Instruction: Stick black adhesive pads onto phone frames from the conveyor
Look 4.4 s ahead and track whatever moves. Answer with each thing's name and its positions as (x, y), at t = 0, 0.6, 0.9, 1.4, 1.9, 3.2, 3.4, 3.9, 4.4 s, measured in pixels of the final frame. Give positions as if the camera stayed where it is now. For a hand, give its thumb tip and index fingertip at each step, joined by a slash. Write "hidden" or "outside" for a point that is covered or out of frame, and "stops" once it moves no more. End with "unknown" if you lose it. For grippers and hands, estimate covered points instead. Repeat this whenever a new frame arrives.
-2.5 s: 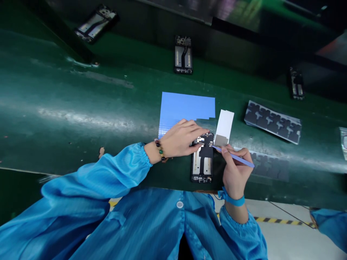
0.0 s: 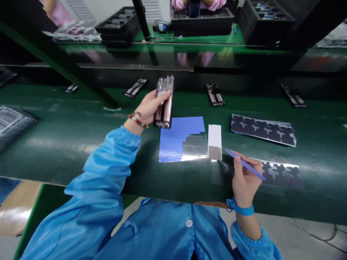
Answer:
purple tweezers: (245, 164) (226, 154) (205, 155) (219, 153) (220, 155) (248, 162) (223, 191) (219, 195) (233, 195)
right hand: (236, 158)/(241, 159) (219, 151)/(225, 154) (199, 152)/(208, 156) (209, 150)/(219, 155) (211, 151)/(221, 156) (236, 158)/(248, 166) (215, 185)/(227, 193) (208, 190)/(219, 198) (222, 189)/(234, 197)

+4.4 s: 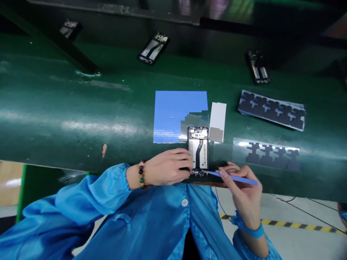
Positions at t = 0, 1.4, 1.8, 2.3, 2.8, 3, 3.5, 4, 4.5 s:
purple tweezers: (232, 178) (259, 169) (255, 165) (279, 161) (257, 156) (234, 150) (228, 149) stops
black phone frame: (198, 152) (198, 151) (197, 151) (196, 144) (198, 152) stops
black adhesive pad: hidden hidden hidden (248, 152) (225, 146) (206, 142) (201, 141) stops
left hand: (190, 176)/(188, 178) (191, 177)/(194, 177) (193, 177)/(194, 177) (237, 180)/(236, 158) (205, 141)/(207, 132) (197, 139)/(204, 128) stops
right hand: (221, 172)/(233, 179) (252, 164)/(261, 168) (253, 159)/(259, 163) (272, 153)/(281, 161) (248, 148)/(257, 157) (227, 143)/(236, 153) (220, 141)/(228, 151) stops

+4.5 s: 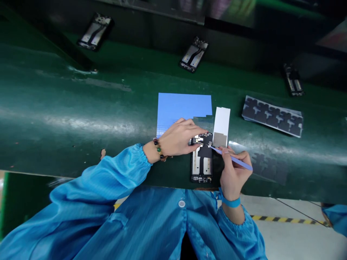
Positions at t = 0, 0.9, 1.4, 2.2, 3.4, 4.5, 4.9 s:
purple tweezers: (232, 158) (258, 158) (259, 157) (259, 157) (216, 119) (227, 147) (227, 145)
black phone frame: (202, 157) (201, 158) (197, 86) (188, 46) stops
black phone frame: (194, 53) (194, 53) (194, 53) (221, 43) (202, 162) stops
left hand: (199, 144)/(207, 133) (195, 192)/(209, 170) (178, 95)/(188, 90) (220, 54)/(210, 47) (204, 147)/(203, 139) (200, 147)/(202, 141) (200, 148)/(202, 145)
right hand: (225, 150)/(231, 160) (254, 150)/(257, 157) (255, 150)/(256, 156) (253, 151)/(255, 153) (209, 116)/(218, 120) (218, 144)/(228, 148) (219, 143)/(228, 146)

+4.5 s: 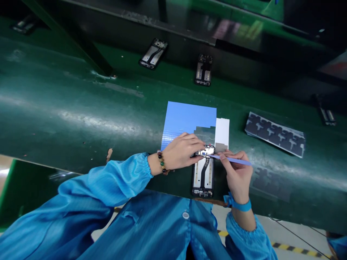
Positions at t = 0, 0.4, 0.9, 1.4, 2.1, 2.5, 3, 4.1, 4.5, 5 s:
purple tweezers: (229, 159) (229, 157) (235, 154) (252, 149) (256, 149) (224, 199) (220, 200) (302, 189) (242, 171) (233, 170)
black phone frame: (203, 171) (203, 171) (203, 171) (201, 171) (201, 171) (202, 166) (201, 165) (202, 156) (201, 166) (202, 167)
black adhesive pad: hidden hidden hidden hidden hidden hidden hidden (270, 169) (216, 159) (206, 157)
left hand: (202, 156)/(205, 151) (202, 157)/(205, 154) (199, 156)/(199, 156) (220, 165)/(220, 151) (221, 165)/(220, 151) (191, 192)/(192, 189) (191, 194)/(191, 192) (238, 194)/(243, 178) (200, 152)/(204, 145) (198, 152)/(204, 145)
right hand: (221, 155)/(230, 160) (221, 154)/(230, 158) (232, 149)/(240, 154) (243, 145)/(253, 150) (249, 147)/(258, 152) (215, 192)/(226, 203) (212, 194)/(221, 202) (293, 179)/(305, 191) (237, 165)/(246, 174) (225, 161)/(234, 172)

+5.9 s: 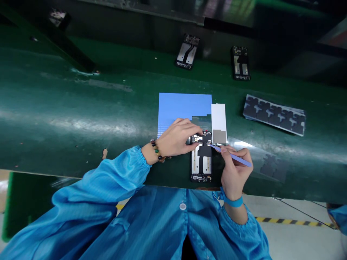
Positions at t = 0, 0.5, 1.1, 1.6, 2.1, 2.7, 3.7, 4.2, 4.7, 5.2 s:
purple tweezers: (231, 155) (255, 155) (259, 154) (260, 154) (265, 156) (230, 109) (234, 140) (230, 140) (251, 136) (252, 136)
black phone frame: (201, 157) (204, 158) (177, 62) (177, 44) stops
black phone frame: (187, 51) (187, 51) (187, 51) (211, 46) (201, 64) (204, 153) (204, 158) (204, 157) (205, 160) (205, 160)
left hand: (197, 143)/(201, 136) (199, 166)/(211, 151) (161, 80)/(172, 74) (205, 69)/(198, 56) (204, 67)/(198, 75) (207, 142)/(203, 128) (201, 143)/(206, 134) (201, 143)/(203, 141) (214, 148)/(213, 143) (218, 149)/(218, 141)
right hand: (224, 148)/(232, 157) (248, 147)/(256, 156) (254, 147)/(258, 154) (255, 147)/(257, 154) (264, 151)/(264, 156) (226, 105)/(228, 108) (226, 134)/(237, 140) (223, 136)/(231, 142) (243, 131)/(254, 137) (246, 130)/(256, 137)

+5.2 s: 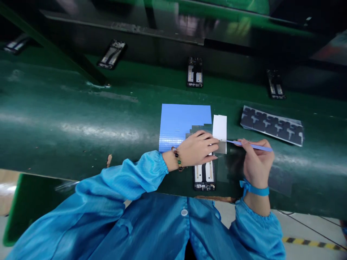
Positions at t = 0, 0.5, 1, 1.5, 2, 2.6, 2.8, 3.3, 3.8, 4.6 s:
purple tweezers: (249, 145) (227, 195) (226, 195) (236, 195) (296, 184) (311, 185) (274, 172) (243, 159) (235, 161) (238, 155)
black phone frame: (204, 168) (204, 163) (203, 163) (202, 164) (201, 155) (201, 155) (203, 165) stops
black adhesive pad: hidden (275, 178) (275, 178) (275, 178) (269, 174) (275, 165) (239, 158) (219, 153) (208, 154) (207, 152)
left hand: (216, 157)/(217, 149) (194, 193)/(194, 194) (196, 192)/(197, 191) (196, 192)/(198, 190) (247, 209)/(250, 183) (245, 197)/(252, 177) (213, 159)/(214, 152) (200, 153)/(202, 151) (198, 151)/(203, 143) (199, 150)/(203, 142)
right hand: (243, 139)/(254, 146) (220, 190)/(230, 200) (219, 189)/(228, 199) (233, 184)/(242, 193) (288, 177)/(295, 186) (304, 177)/(315, 189) (268, 168)/(278, 176) (238, 155)/(249, 162) (229, 155)/(238, 165) (231, 151)/(243, 158)

